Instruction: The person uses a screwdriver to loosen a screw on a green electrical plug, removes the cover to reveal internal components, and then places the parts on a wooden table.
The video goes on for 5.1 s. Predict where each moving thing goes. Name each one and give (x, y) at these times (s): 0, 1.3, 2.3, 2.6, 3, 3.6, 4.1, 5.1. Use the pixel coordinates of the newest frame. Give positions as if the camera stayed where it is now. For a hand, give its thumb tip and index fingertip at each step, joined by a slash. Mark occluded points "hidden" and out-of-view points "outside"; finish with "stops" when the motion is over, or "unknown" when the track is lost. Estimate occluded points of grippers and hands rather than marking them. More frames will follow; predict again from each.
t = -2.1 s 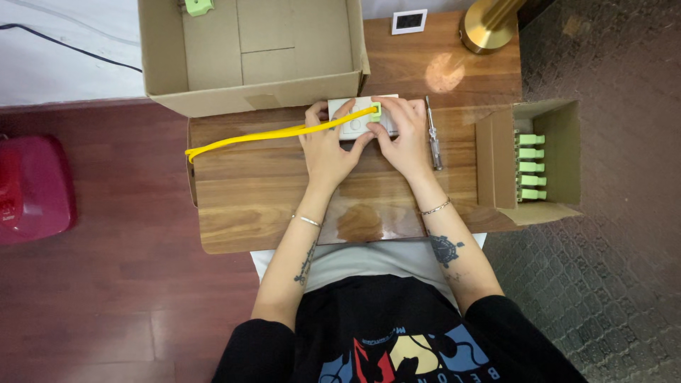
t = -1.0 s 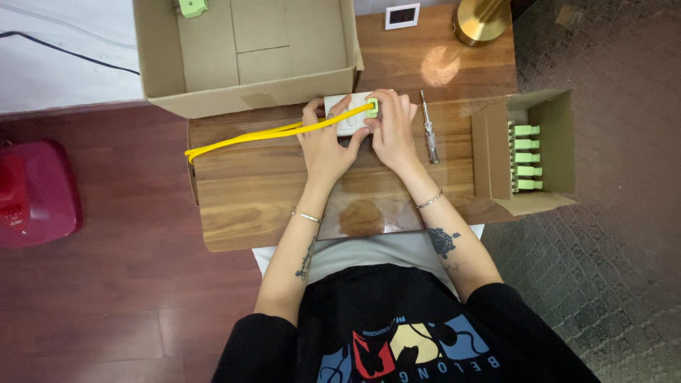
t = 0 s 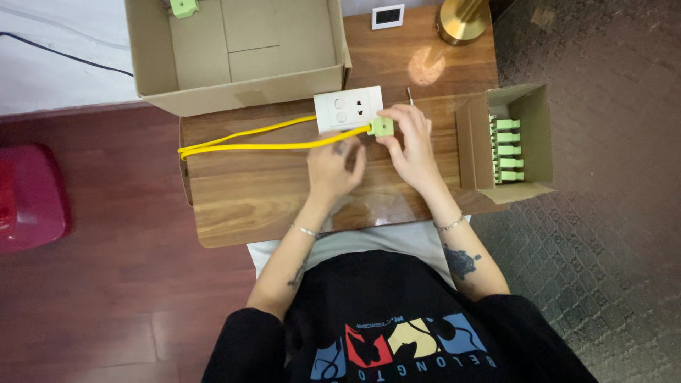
green plug body: (381, 128) (369, 150) (367, 151) stops
green plug cover: (383, 127) (370, 148) (368, 148) stops
clear-handled screwdriver: (411, 98) (416, 107) (382, 104) (378, 103) (375, 105) (368, 120) (375, 122) (375, 118)
right hand: (375, 137)/(379, 117) (411, 138)/(426, 130) (375, 133)/(388, 127) (370, 132)/(383, 126) (367, 135)/(378, 128) (381, 143)/(364, 144) (367, 154)/(375, 134) (373, 146)/(369, 137)

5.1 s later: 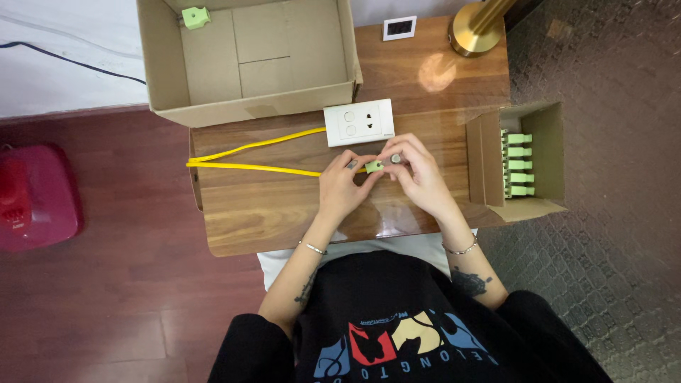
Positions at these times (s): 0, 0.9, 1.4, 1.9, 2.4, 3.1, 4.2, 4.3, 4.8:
clear-handled screwdriver: (393, 160) (394, 157) (394, 158) (391, 160) (394, 159) (396, 162) (380, 169) (381, 168) (408, 159)
right hand: (385, 164)/(381, 156) (383, 169)/(382, 145) (391, 161)/(377, 149) (379, 166)/(386, 156) (378, 170)/(385, 144) (378, 173)/(390, 149) (373, 175)/(374, 166) (374, 174)/(373, 162) (401, 161)/(403, 151)

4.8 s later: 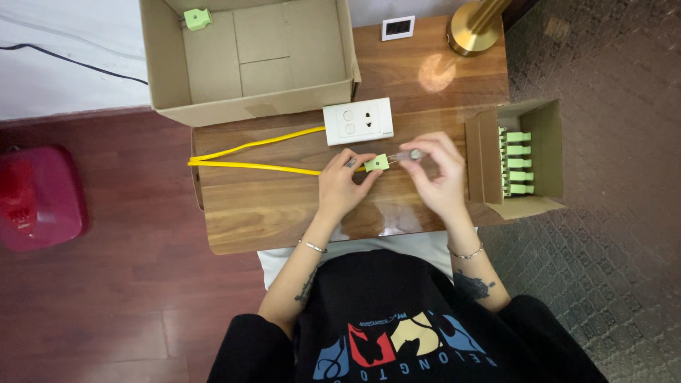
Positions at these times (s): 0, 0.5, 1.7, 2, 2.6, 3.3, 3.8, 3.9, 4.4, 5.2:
green plug cover: (378, 163) (377, 162) (379, 166) (378, 171) (377, 171) (378, 170) (390, 151) stops
clear-handled screwdriver: (405, 155) (430, 125) (424, 118) stops
small brass prong: (393, 156) (391, 156) (392, 160) (392, 165) hidden hidden (392, 172) stops
left hand: (379, 171)/(373, 159) (380, 171)/(374, 159) (375, 177)/(374, 161) (374, 184)/(375, 167) (361, 178)/(362, 174) stops
right hand: (399, 157)/(401, 147) (431, 137)/(437, 136) (400, 155)/(392, 148) (380, 177)/(382, 161) (378, 180)/(379, 163) (380, 179)/(380, 161) (390, 160)/(395, 144) (390, 160)/(393, 145) (395, 159)/(387, 151) (395, 157)/(390, 149)

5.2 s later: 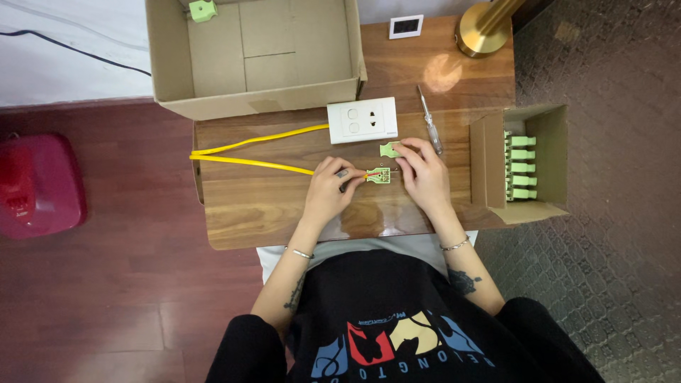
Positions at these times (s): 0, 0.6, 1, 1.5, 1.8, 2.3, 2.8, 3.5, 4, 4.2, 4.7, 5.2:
left hand: (364, 178)/(364, 176) (363, 179)/(363, 176) (363, 178)/(363, 176) (364, 178)/(363, 176) (363, 178)/(363, 176) (363, 178)/(363, 175) (363, 178)/(363, 175) (361, 179)/(366, 175) (351, 179)/(360, 177) (350, 177)/(355, 176) (355, 164)/(364, 162) (351, 159)/(361, 156)
right hand: (398, 157)/(394, 149) (396, 173)/(396, 172) (398, 172)/(397, 171) (405, 163)/(406, 165) (403, 165)/(404, 165) (395, 183)/(395, 179) (403, 170)/(401, 168) (392, 179)/(393, 167) stops

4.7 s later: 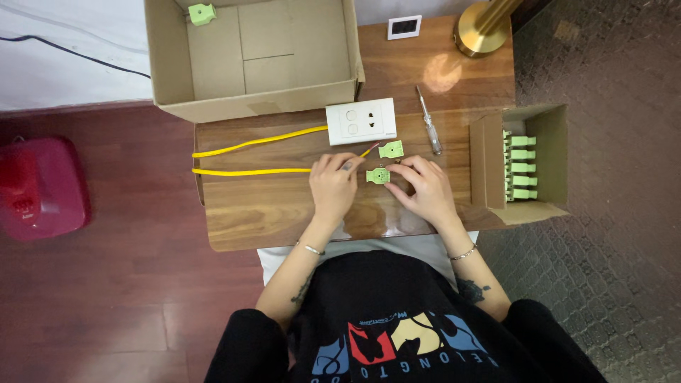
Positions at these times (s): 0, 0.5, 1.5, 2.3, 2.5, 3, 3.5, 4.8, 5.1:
left hand: (354, 165)/(362, 164) (350, 160)/(360, 157) (343, 158)/(342, 158) (348, 158)/(360, 156) (350, 153)/(357, 153) (343, 157)/(348, 154) (348, 162)/(352, 159) (376, 185)/(375, 169) (376, 185)/(375, 169)

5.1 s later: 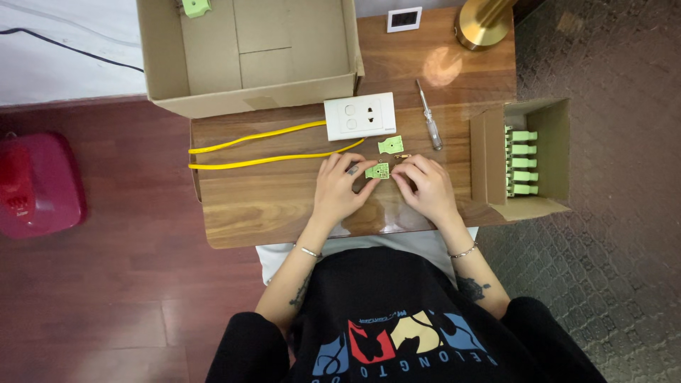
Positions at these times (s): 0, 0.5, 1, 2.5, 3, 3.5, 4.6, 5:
green plug cover: (392, 145) (392, 145) (392, 145) (389, 146) (392, 151) (396, 147) (385, 167) (377, 171)
small brass prong: (403, 156) (403, 156) (400, 157) (391, 166) (392, 167) (392, 167) hidden hidden
right hand: (396, 176)/(394, 172) (395, 176)/(393, 172) (408, 159)/(407, 157) (400, 153)/(393, 145) (401, 155)/(396, 148) (405, 152)/(396, 138) (386, 176)/(388, 157) (381, 180)/(380, 163)

